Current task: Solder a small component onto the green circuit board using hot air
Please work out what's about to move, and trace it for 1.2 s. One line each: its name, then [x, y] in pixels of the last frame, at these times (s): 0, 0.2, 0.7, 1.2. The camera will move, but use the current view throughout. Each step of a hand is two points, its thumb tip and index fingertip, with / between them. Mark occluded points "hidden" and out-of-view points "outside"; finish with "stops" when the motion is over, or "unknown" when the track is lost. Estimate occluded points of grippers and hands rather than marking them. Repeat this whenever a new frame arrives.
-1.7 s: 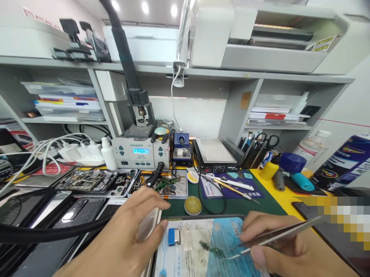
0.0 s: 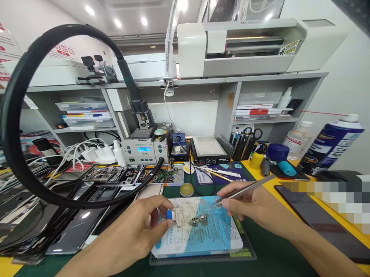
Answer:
metal tweezers: [242, 191] [241, 192] [235, 201] [240, 203]
right hand: [220, 200]/[220, 200] [220, 203]/[222, 203] [222, 211]/[221, 210] [221, 214]/[219, 215]

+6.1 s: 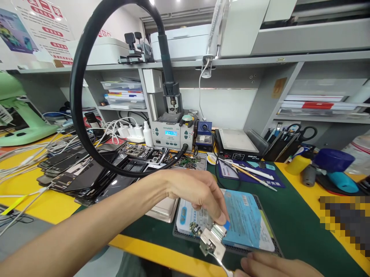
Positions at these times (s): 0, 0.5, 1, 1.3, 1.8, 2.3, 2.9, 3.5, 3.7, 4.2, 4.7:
metal tweezers: hidden hidden hidden [278, 203] [274, 203] [273, 203] [271, 199] [272, 194] [268, 194] [266, 196] [270, 192]
green circuit board in a blue-tipped metal clip: [210, 237] [212, 232] [213, 192] [218, 198] [223, 204] [225, 205] [224, 198] [229, 187] stops
left hand: [228, 226]/[227, 227] [228, 219]/[228, 219] [211, 181]/[206, 183] [214, 187]/[210, 186] [222, 191]/[217, 192] [226, 191]/[222, 193] [222, 185]/[219, 187] [223, 175]/[215, 183] [226, 175]/[221, 186] [228, 177]/[225, 187] [228, 177]/[218, 184]

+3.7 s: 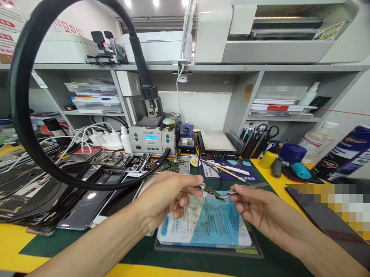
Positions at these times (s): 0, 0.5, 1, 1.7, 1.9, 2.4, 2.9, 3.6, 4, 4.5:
green circuit board in a blue-tipped metal clip: [208, 190] [210, 191] [208, 189] [210, 189] [210, 189] [212, 189] [212, 191] [212, 192] [212, 192] [215, 194]
left hand: [204, 177]/[200, 189] [206, 179]/[204, 189] [206, 179]/[197, 187] [209, 183]/[198, 191] [207, 184]/[199, 187] [202, 185]/[199, 178] [205, 186]/[201, 176] [204, 187]/[201, 178] [204, 187]/[201, 177] [207, 188]/[204, 179]
right hand: [232, 189]/[232, 190] [232, 191]/[234, 188] [235, 188]/[235, 190] [232, 190]/[237, 197] [231, 191]/[236, 196] [232, 192]/[239, 197] [233, 192]/[238, 198] [233, 191]/[237, 201] stops

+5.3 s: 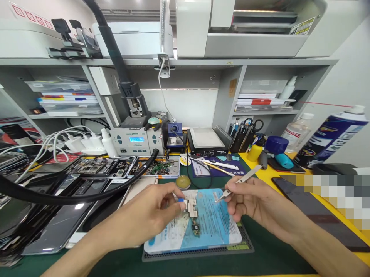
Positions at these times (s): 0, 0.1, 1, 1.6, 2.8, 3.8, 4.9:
metal tweezers: [239, 182] [240, 181] [235, 199] [234, 201] [230, 187] stops
green circuit board in a blue-tipped metal clip: [193, 212] [192, 211] [191, 211] [189, 209] [194, 197] stops
left hand: [187, 202]/[184, 208] [185, 203]/[183, 207] [181, 208]/[180, 208] [178, 203]/[181, 202] [180, 200]/[182, 194] [184, 197]/[183, 195] [183, 193]/[182, 197]
right hand: [226, 184]/[229, 195] [225, 184]/[228, 196] [217, 209]/[214, 206] [216, 212]/[214, 209] [215, 191]/[213, 196] [215, 187]/[216, 198] [216, 186]/[217, 198]

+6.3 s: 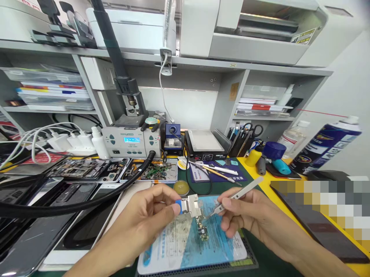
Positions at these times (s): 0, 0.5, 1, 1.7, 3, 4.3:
metal tweezers: [236, 196] [235, 203] [235, 209] [237, 209] [243, 202] [245, 189]
green circuit board in a blue-tipped metal clip: [194, 210] [187, 218] [186, 217] [185, 217] [190, 218] [195, 214]
small jar of yellow flux paste: [182, 188] [182, 188] [182, 188] [182, 188] [182, 188] [165, 181]
left hand: [185, 202]/[180, 206] [176, 208]/[173, 207] [173, 217]/[175, 204] [173, 218]/[177, 206] [170, 211]/[189, 198] [164, 193]/[166, 175]
right hand: [221, 199]/[220, 209] [219, 209]/[216, 209] [214, 218]/[212, 213] [213, 220]/[211, 214] [222, 205]/[218, 207] [227, 191]/[219, 188]

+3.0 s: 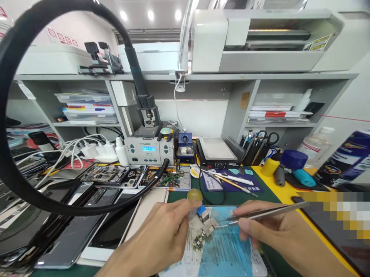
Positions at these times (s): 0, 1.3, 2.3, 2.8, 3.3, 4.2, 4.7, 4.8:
metal tweezers: [260, 214] [262, 200] [241, 201] [252, 209] [252, 224] [245, 220] [245, 223] [246, 223]
small jar of yellow flux paste: [194, 196] [181, 188] [181, 214] [191, 224] [193, 229] [195, 239] [195, 243] [195, 243]
left hand: [186, 219]/[203, 206] [180, 200]/[181, 183] [180, 224]/[180, 205] [184, 235]/[191, 209] [188, 241]/[191, 213] [184, 255]/[204, 225] [182, 257]/[206, 236] [181, 257]/[206, 237]
right hand: [239, 215]/[234, 217] [243, 202]/[234, 199] [225, 211]/[222, 210] [233, 220]/[229, 213] [225, 234]/[222, 222] [229, 235]/[223, 227] [228, 239]/[222, 232] [228, 239]/[222, 234]

